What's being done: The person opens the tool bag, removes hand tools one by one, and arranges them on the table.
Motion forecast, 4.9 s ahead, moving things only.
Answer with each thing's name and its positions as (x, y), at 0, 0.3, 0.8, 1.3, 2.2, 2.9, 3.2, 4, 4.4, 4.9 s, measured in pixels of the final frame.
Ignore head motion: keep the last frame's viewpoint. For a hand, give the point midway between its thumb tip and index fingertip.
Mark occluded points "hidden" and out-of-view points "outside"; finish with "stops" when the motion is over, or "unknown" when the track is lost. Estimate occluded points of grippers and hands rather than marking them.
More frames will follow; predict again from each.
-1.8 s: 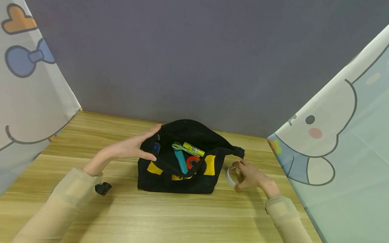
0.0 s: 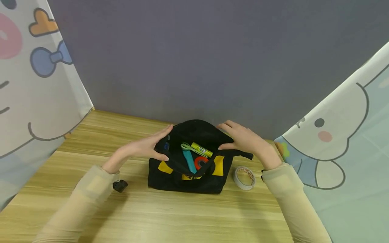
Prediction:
teal utility knife: (190, 161) (190, 161) (190, 161) (190, 161) (183, 161) hidden hidden hidden hidden (181, 155)
right hand: (217, 140) (197, 146) (186, 156) (187, 162) (179, 164) (177, 162) (175, 163) (180, 165) (178, 165) (177, 159)

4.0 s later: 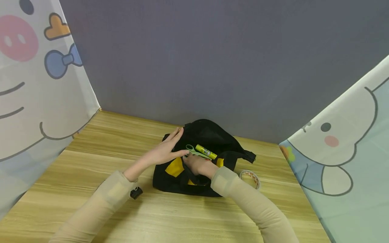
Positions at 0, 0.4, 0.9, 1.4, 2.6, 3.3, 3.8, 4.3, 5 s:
teal utility knife: hidden hidden (185, 157) (192, 155) (196, 150) (202, 147) (213, 148) (234, 148) (262, 154)
right hand: (184, 166) (182, 166) (182, 160) (183, 154) (186, 151) (191, 147) (201, 146) (224, 144) (254, 149)

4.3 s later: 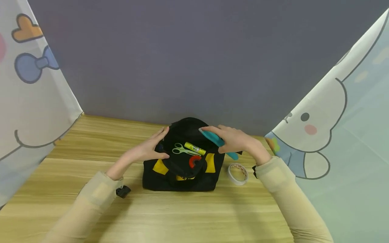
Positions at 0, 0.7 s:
teal utility knife: (219, 143) (247, 147)
right hand: (210, 140) (240, 142)

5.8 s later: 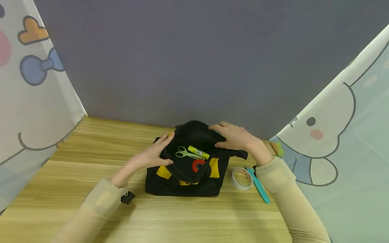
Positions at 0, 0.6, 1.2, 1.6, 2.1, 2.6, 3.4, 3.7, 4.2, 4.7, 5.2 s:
orange tape roll: (199, 165) (199, 165) (199, 165) (197, 166) (195, 166) (194, 167) (191, 164) (190, 161) (192, 159) (195, 153) (199, 148)
right hand: (212, 138) (187, 153) (187, 164) (193, 172) (194, 168) (193, 166) (188, 163) (187, 161) (190, 162) (193, 157) (198, 152)

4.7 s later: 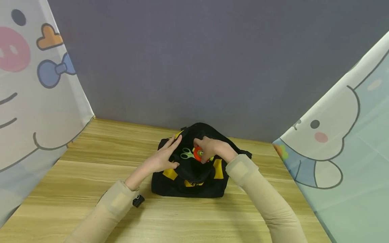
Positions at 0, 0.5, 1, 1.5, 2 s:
orange tape roll: (200, 154) (205, 149) (215, 143) (229, 142) (246, 145)
right hand: (198, 158) (203, 152) (213, 146) (227, 145) (245, 148)

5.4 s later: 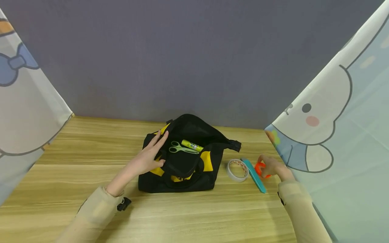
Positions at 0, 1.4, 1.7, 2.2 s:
right hand: (266, 172) (262, 163) (259, 150) (237, 134)

